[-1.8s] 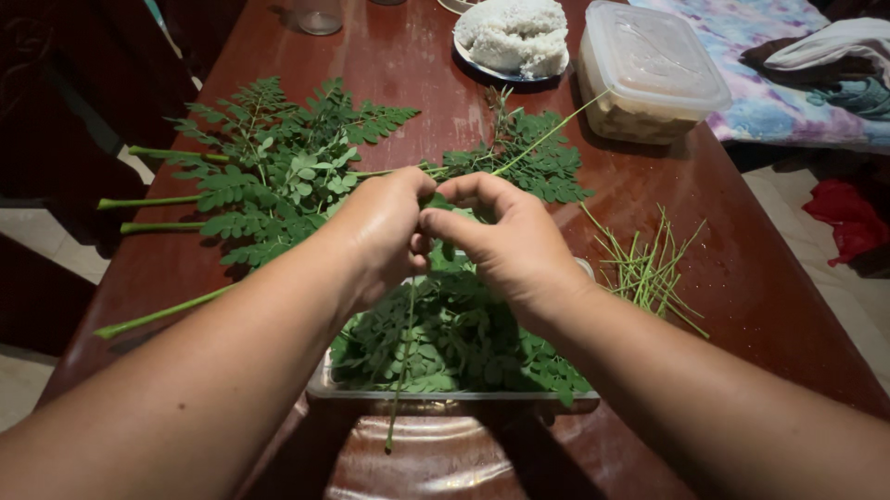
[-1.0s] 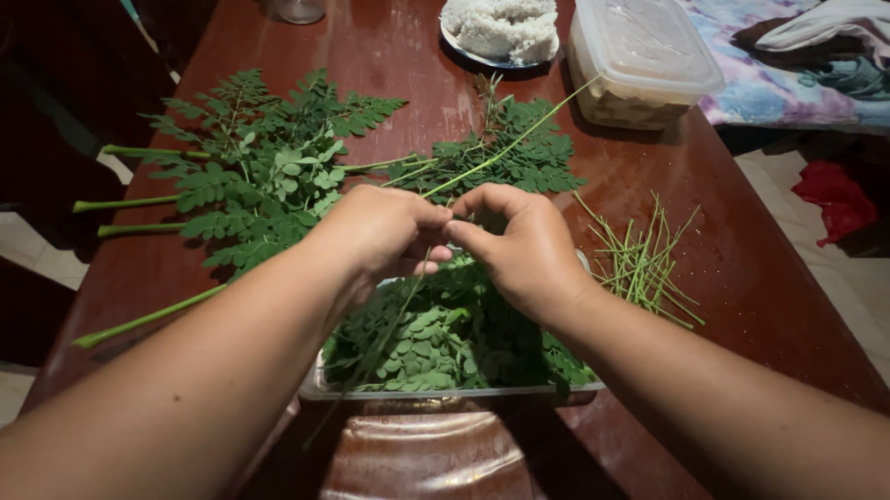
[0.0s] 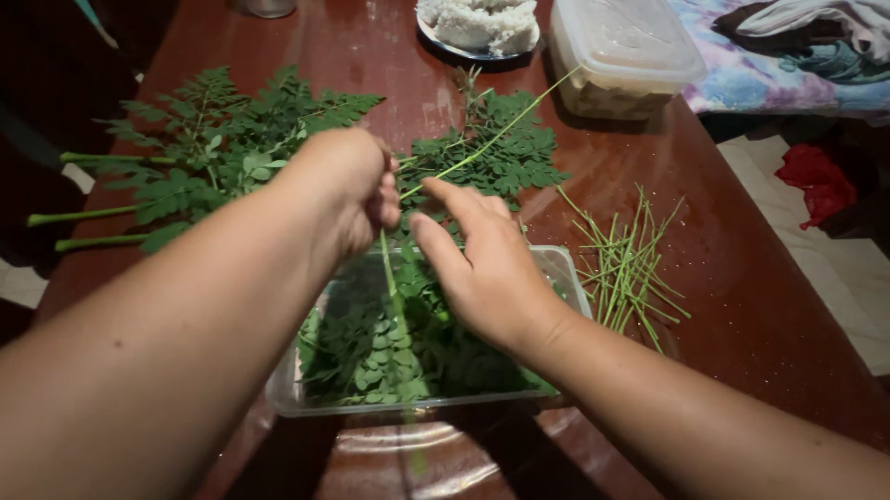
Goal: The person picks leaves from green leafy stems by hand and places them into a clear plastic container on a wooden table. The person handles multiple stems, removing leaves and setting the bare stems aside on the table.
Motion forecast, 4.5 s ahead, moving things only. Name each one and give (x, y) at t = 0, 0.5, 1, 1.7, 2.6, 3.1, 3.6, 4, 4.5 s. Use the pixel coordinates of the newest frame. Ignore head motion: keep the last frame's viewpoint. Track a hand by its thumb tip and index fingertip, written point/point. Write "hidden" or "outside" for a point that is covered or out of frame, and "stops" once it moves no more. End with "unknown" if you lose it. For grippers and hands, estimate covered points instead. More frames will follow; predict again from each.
thin stripped green stem: (395, 299) (519, 227) (589, 262) hidden hidden hidden hidden hidden hidden
long thick green stalk: (409, 192) (409, 192) (409, 192) (409, 192) (329, 243) (323, 224) (329, 227) stops
pale green leafy sprig: (261, 167) (261, 167) (261, 167) (261, 167) (266, 186) (263, 129) (273, 143) stops
left hand: (383, 156)/(386, 162) (490, 103)/(498, 150) (580, 182)/(573, 187) (306, 195)/(307, 206) (294, 259)/(276, 258) (264, 222)/(264, 206) (270, 225)/(260, 212) (264, 230)/(262, 211) (262, 224)/(264, 216)
right hand: (421, 228)/(431, 181) (555, 197)/(541, 189) (607, 237)/(630, 212) (414, 222)/(392, 205) (350, 241)/(354, 233) (361, 248)/(361, 215) (365, 256)/(359, 215) (370, 256)/(358, 216) (377, 257)/(359, 221)

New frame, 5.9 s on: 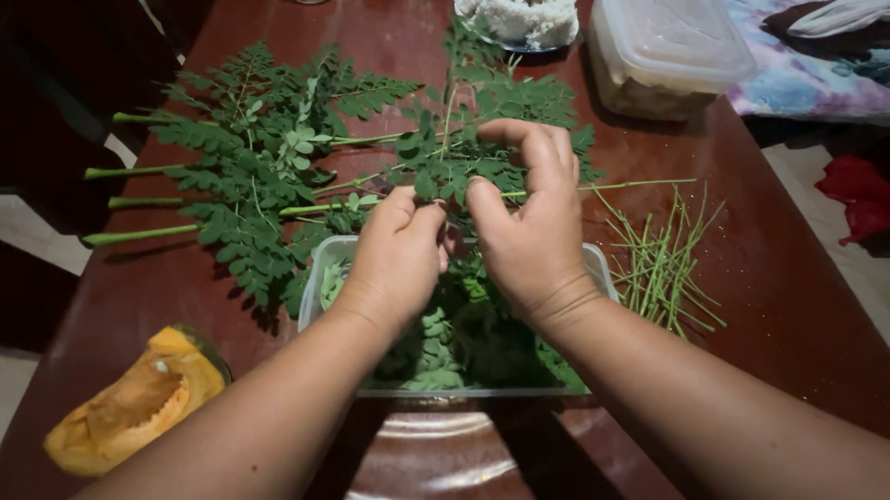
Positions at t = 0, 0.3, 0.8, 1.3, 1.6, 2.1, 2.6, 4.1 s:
pale green leafy sprig: (449, 132) (450, 143) (487, 155) (475, 168) (463, 193) (473, 189) (482, 183) (455, 229)
left hand: (441, 202)/(453, 210) (439, 218)/(454, 227) (437, 221)/(451, 235) (447, 208)/(453, 225) (453, 218)/(449, 226) (452, 220)/(455, 217) (451, 217)/(451, 232) (452, 235)/(457, 247)
right hand: (483, 184)/(492, 137) (497, 179)/(528, 150) (475, 191)/(470, 190) (462, 217)/(459, 213) (477, 209)/(551, 132) (467, 227)/(476, 225) (476, 214)/(471, 230) (466, 231)/(470, 240)

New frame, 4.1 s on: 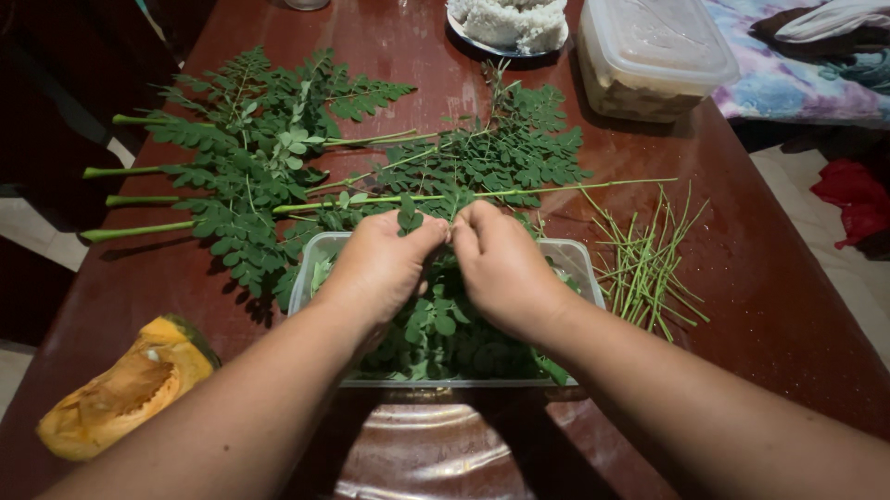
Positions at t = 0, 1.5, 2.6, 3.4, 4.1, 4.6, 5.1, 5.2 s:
pale green leafy sprig: (448, 222) (434, 178) (404, 207) (574, 178) (625, 222) (637, 248) stops
left hand: (444, 227)/(449, 240) (438, 202)/(434, 211) (404, 162)/(409, 175) (543, 88)/(559, 118) (564, 123)/(562, 148) (407, 162)/(400, 162) (397, 177)/(399, 151) (413, 178)/(416, 150)
right hand: (458, 225)/(463, 234) (510, 181)/(508, 173) (453, 286)/(450, 271) (568, 200)/(554, 199) (622, 242)/(650, 221) (524, 219)/(527, 190) (470, 207)/(472, 182) (467, 205)/(469, 182)

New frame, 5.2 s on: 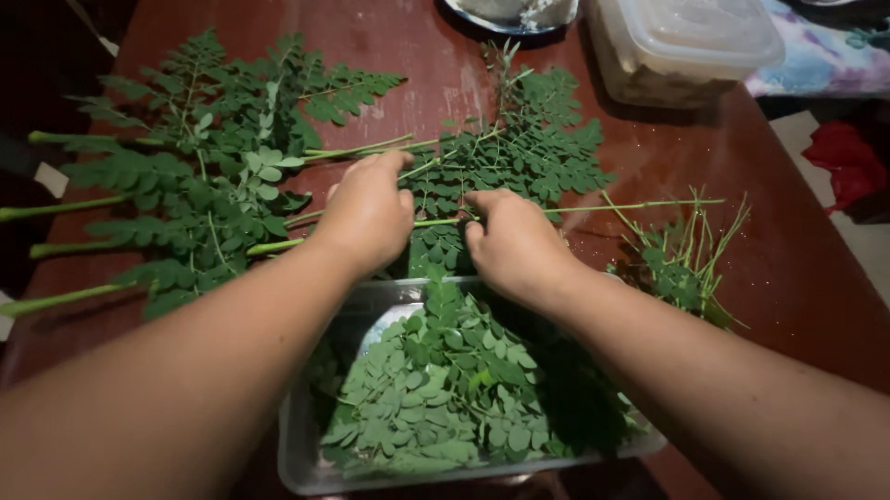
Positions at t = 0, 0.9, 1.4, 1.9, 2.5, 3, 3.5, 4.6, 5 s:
dark green leafy sprig: (445, 192) (445, 150) (433, 165) (441, 162) (474, 103) (463, 175) (470, 154) (476, 172) (447, 162)
large branching leafy stem: (459, 149) (453, 94) (471, 98) (481, 84) (408, 165) stops
left hand: (405, 195)/(406, 162) (429, 114)/(417, 120) (424, 134)/(415, 135) (430, 131)/(425, 126) (441, 129)/(448, 158) (452, 209)/(464, 213) (458, 228)/(466, 225) (409, 210)/(435, 217) (457, 219)/(456, 232)
right hand: (471, 224)/(469, 195) (440, 142)/(451, 115) (438, 148)/(452, 138) (442, 142)/(451, 148) (459, 167)/(472, 163) (481, 244)/(474, 221) (494, 236)/(510, 194) (469, 237)/(464, 242) (468, 248)/(475, 242)

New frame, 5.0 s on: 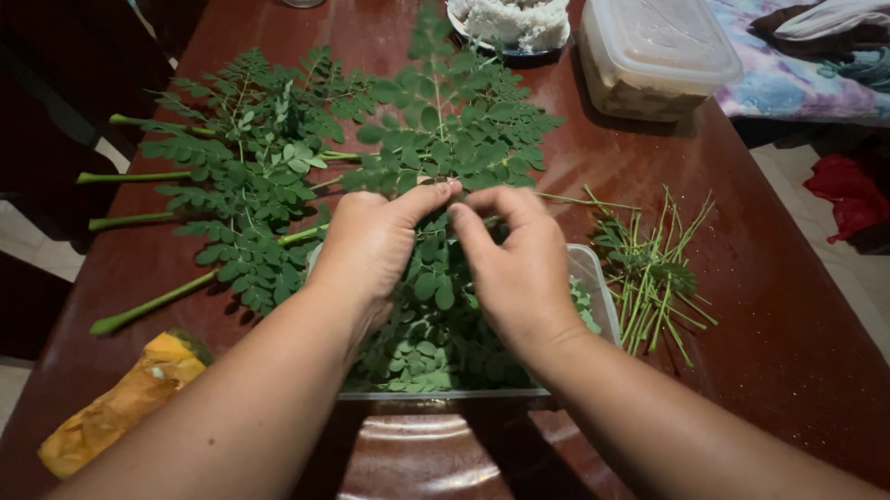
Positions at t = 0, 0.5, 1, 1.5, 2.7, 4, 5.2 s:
dark green leafy sprig: (442, 139) (468, 131) (475, 152) (441, 158) (471, 175) (451, 210) (467, 183)
left hand: (448, 187)/(449, 203) (448, 204)/(448, 191) (446, 210)/(451, 202) (417, 192)/(427, 200) (452, 216)/(452, 233) (452, 236)/(445, 242) (431, 190)/(442, 203)
right hand: (457, 212)/(464, 211) (463, 184)/(460, 210) (458, 212)/(458, 221) (464, 238)/(476, 251) (474, 212)/(476, 216) (469, 225)/(451, 201) (509, 193)/(501, 177)

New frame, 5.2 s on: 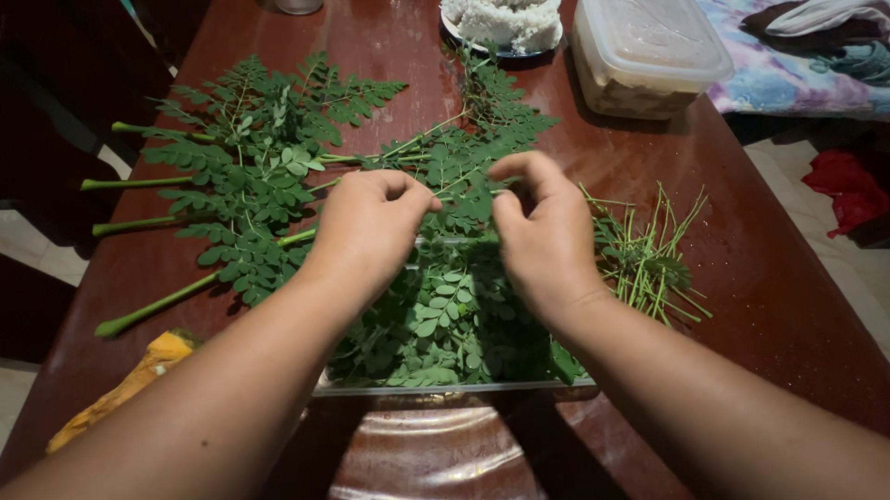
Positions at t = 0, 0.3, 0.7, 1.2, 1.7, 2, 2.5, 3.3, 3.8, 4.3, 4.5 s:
dark green leafy sprig: (459, 187) (453, 194) (445, 206) (452, 226) (449, 253) (433, 259) (417, 229) (633, 224) (610, 238) stops
left hand: (422, 195)/(434, 208) (438, 202)/(439, 213) (446, 220)/(443, 236) (433, 227)/(428, 237) (440, 261)/(432, 275) (429, 231)/(430, 245) (395, 150)/(413, 164) (504, 147)/(502, 167) (509, 162)/(515, 177) (380, 156)/(382, 163) (328, 152)/(318, 148)
right hand: (501, 197)/(493, 180) (458, 210)/(463, 201) (458, 232)/(466, 228) (475, 226)/(493, 225) (457, 260)/(459, 247) (461, 266)/(460, 260) (428, 251)/(429, 252) (613, 218)/(620, 228) (607, 226)/(650, 187) (443, 215)/(437, 178) (391, 220)/(380, 174)

